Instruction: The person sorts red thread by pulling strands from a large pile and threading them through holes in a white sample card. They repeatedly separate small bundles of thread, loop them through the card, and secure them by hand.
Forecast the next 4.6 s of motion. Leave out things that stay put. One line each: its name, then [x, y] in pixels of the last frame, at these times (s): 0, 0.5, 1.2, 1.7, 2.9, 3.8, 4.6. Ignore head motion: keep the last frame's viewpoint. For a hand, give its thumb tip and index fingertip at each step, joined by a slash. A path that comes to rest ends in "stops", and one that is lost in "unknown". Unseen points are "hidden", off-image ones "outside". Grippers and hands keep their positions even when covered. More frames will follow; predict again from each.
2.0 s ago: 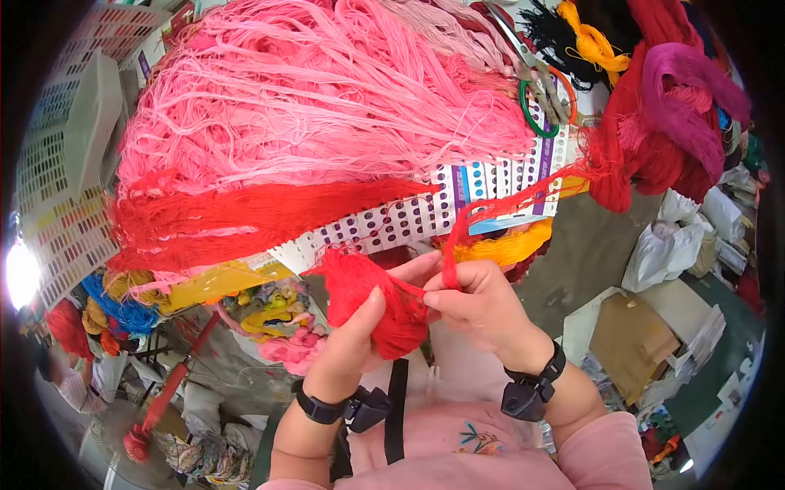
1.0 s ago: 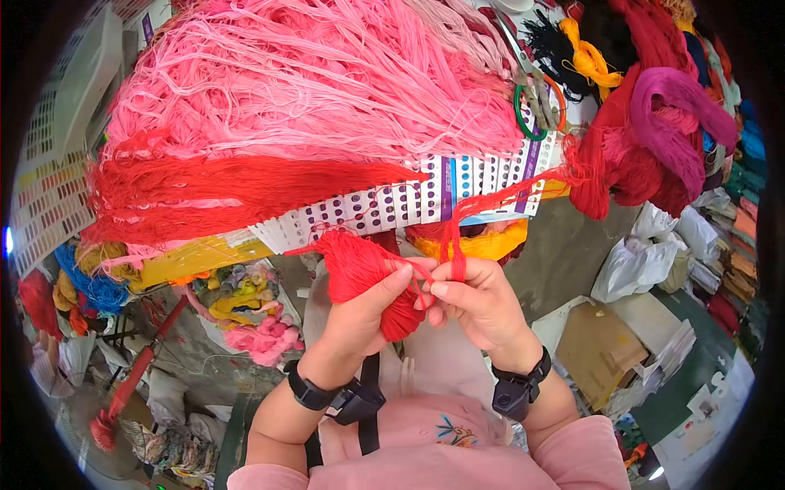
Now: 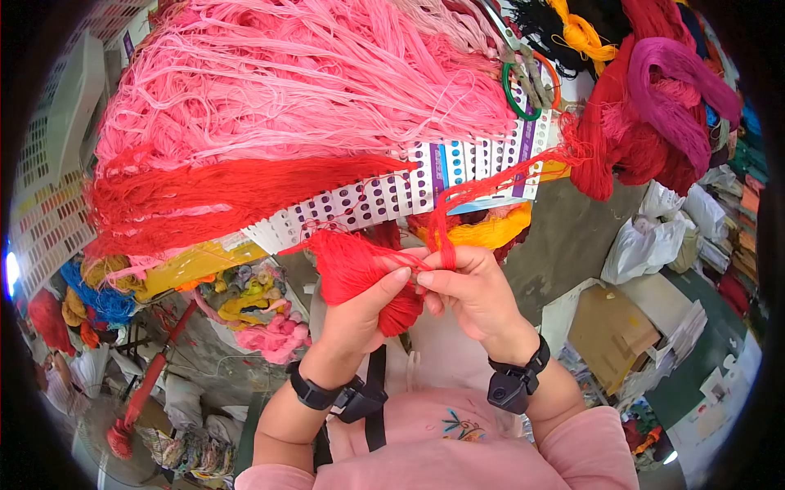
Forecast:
large red thread skein: [358, 272] [316, 292] [229, 297] [389, 169] [407, 154] [395, 167] [362, 159]
small red thread bundle: [478, 190] [497, 190] [642, 192] [581, 115] [558, 127] [474, 143] [347, 149]
white perforated sample card with blue stripe: [433, 176] [433, 176] [433, 176] [433, 176] [443, 180] [423, 188] [413, 186]
left hand: [401, 272]/[416, 257] [313, 294]/[328, 326] [163, 296]/[161, 302] [450, 162]/[453, 165] [447, 153]/[448, 157] [400, 139]/[411, 152] [394, 156]/[390, 162]
right hand: [427, 273]/[418, 272] [497, 298]/[497, 292] [717, 210]/[714, 201] [492, 141]/[492, 137] [473, 177]/[475, 154] [476, 164]/[472, 156] [454, 172]/[459, 144]

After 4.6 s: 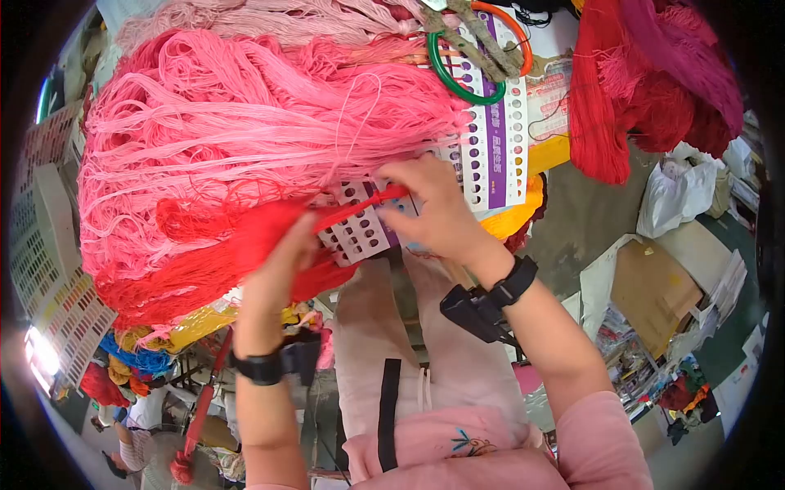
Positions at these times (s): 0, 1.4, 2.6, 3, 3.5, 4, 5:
large red thread skein: [272, 235] [348, 239] [217, 442] outside outside outside outside
small red thread bundle: [264, 220] [207, 228] stops
white perforated sample card with blue stripe: [365, 220] [411, 193] [356, 237] [360, 261] stops
left hand: [307, 220]/[310, 223] [386, 214]/[388, 217] [213, 447]/[238, 434] outside outside outside outside
right hand: [391, 211]/[386, 176] [384, 211]/[373, 178] [329, 320]/[326, 303] outside outside outside outside

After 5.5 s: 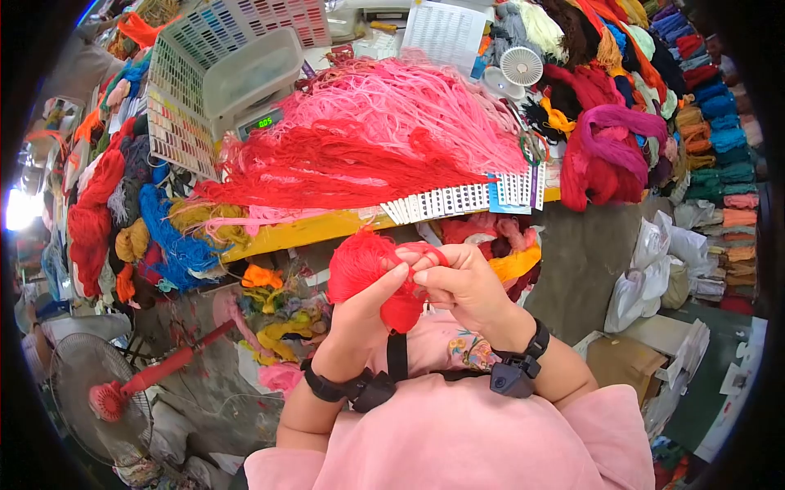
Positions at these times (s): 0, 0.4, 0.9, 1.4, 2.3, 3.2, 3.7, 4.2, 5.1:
large red thread skein: [370, 272] [363, 269] [371, 267] [373, 265] [380, 264] [374, 265] [373, 256] [370, 253] [406, 210]
small red thread bundle: [432, 251] [423, 248] [429, 234] [436, 238] [439, 235] [443, 237] [443, 233] [439, 227] [528, 204]
left hand: [390, 262]/[410, 249] [377, 257]/[402, 246] [365, 249]/[391, 237] [357, 241]/[411, 231] [366, 248]/[414, 226] [385, 253]/[413, 235] [394, 245]/[415, 230] [400, 242]/[409, 226] [388, 183]/[393, 194]
right hand: [421, 274]/[419, 274] [419, 267]/[415, 269] [434, 253]/[417, 246] [418, 257]/[411, 255] [416, 260]/[408, 254] [428, 257]/[418, 253] [427, 255]/[417, 248] [421, 242]/[411, 238] [562, 213]/[564, 211]

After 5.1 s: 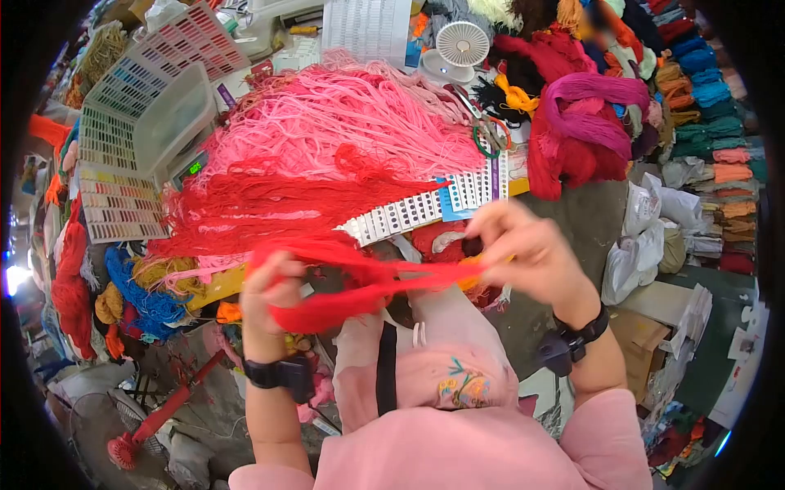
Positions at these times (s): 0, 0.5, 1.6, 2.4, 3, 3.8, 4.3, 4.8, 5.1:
large red thread skein: [300, 282] [252, 290] [432, 179] [436, 163] [434, 168] [429, 173] [329, 184] [330, 281] [293, 333]
small red thread bundle: [435, 272] [525, 193] [515, 176] [507, 182] [489, 188] [435, 196] [376, 159] [359, 160] [359, 160]
white perforated sample card with blue stripe: [448, 198] [448, 198] [464, 194] [457, 196] [461, 195] [460, 193] [452, 198] stops
left hand: [277, 254]/[280, 269] [188, 297]/[193, 294] [460, 185]/[460, 185] [450, 170]/[455, 169] [447, 169]/[449, 174] [445, 179]/[443, 181] [281, 153]/[289, 158] [330, 267]/[369, 241] [317, 338]/[340, 305]
right hand: [488, 277]/[492, 273] [623, 141]/[622, 144] [469, 196]/[471, 177] [471, 189]/[469, 175] [468, 180]/[466, 174] [469, 178]/[467, 170] [458, 189]/[459, 170] [378, 274]/[375, 274] [342, 335]/[336, 337]

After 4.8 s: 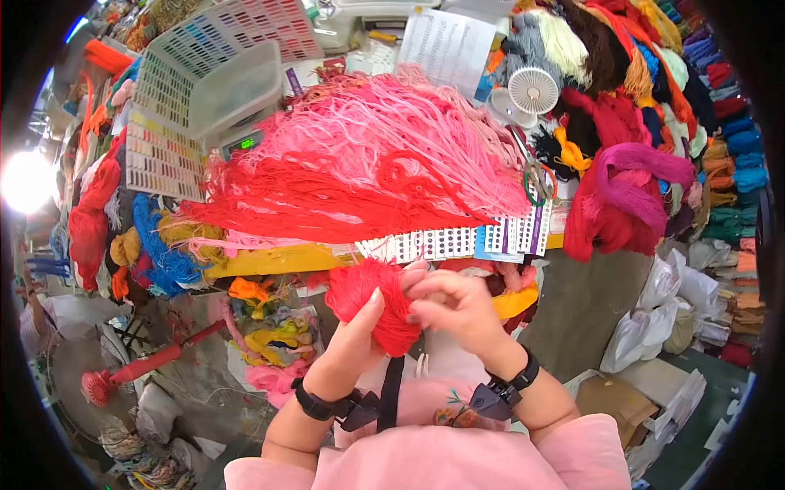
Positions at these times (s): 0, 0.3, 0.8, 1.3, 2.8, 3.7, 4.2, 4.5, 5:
large red thread skein: [372, 298] [324, 338] [288, 365] [263, 367] [282, 358] [291, 361] [292, 370] [299, 374] [301, 363]
small red thread bundle: hidden hidden hidden hidden [329, 353] [330, 359] [345, 363] [352, 372] [360, 367]
left hand: [377, 287]/[415, 270] [350, 349]/[377, 323] [315, 383]/[357, 363] [283, 372]/[313, 353] [276, 341]/[329, 335] [282, 336]/[332, 339] [285, 348]/[340, 356] [290, 352]/[347, 353] [326, 369]/[337, 357]
right hand: [418, 303]/[415, 302] [373, 352]/[366, 352] [347, 383]/[339, 382] [306, 379]/[302, 372] [318, 371]/[312, 357] [326, 374]/[323, 374] [338, 380]/[329, 364] [329, 387]/[317, 366] [352, 379]/[347, 379]

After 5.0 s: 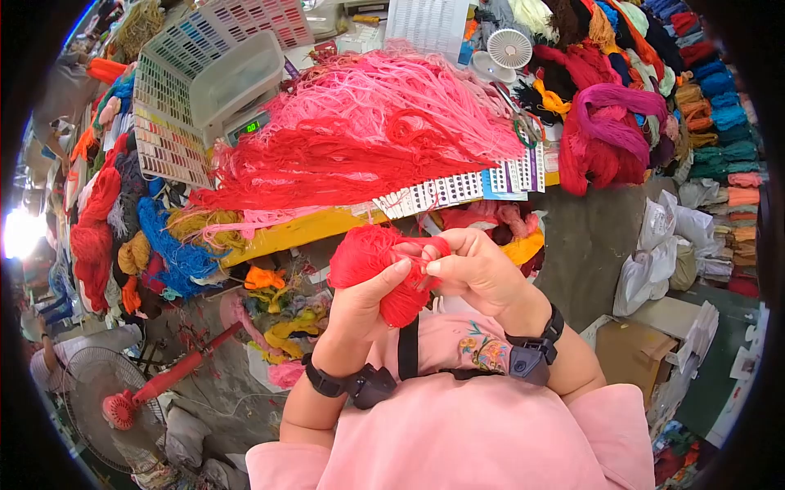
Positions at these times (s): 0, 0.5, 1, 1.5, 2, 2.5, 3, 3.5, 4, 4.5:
large red thread skein: [374, 263] [384, 265] [401, 232] [345, 199] [389, 161] [488, 166] [489, 159] [486, 148] [491, 149] [433, 146]
small red thread bundle: [435, 246] [440, 242] [476, 239] [567, 162] [608, 163] [562, 163] [552, 161] [549, 163] [541, 159] [485, 151]
white perforated sample card with blue stripe: [495, 180] [495, 180] [495, 180] [495, 180] [495, 180] [511, 178] [510, 175] [505, 175] [512, 173] [501, 176]
left hand: [402, 261]/[408, 250] [374, 247]/[420, 235] [426, 241]/[434, 270] [286, 175]/[280, 185] [352, 111]/[371, 106] [511, 176]/[509, 179] [507, 168]/[508, 169] [501, 158]/[499, 159] [506, 159]/[508, 164] [416, 107]/[425, 110]
right hand: [429, 262]/[425, 263] [425, 259]/[408, 253] [483, 256]/[479, 259] [629, 156]/[626, 153] [632, 147]/[629, 144] [522, 169]/[524, 164] [518, 174]/[517, 162] [518, 174]/[518, 162] [522, 166]/[519, 161] [515, 169]/[513, 163]

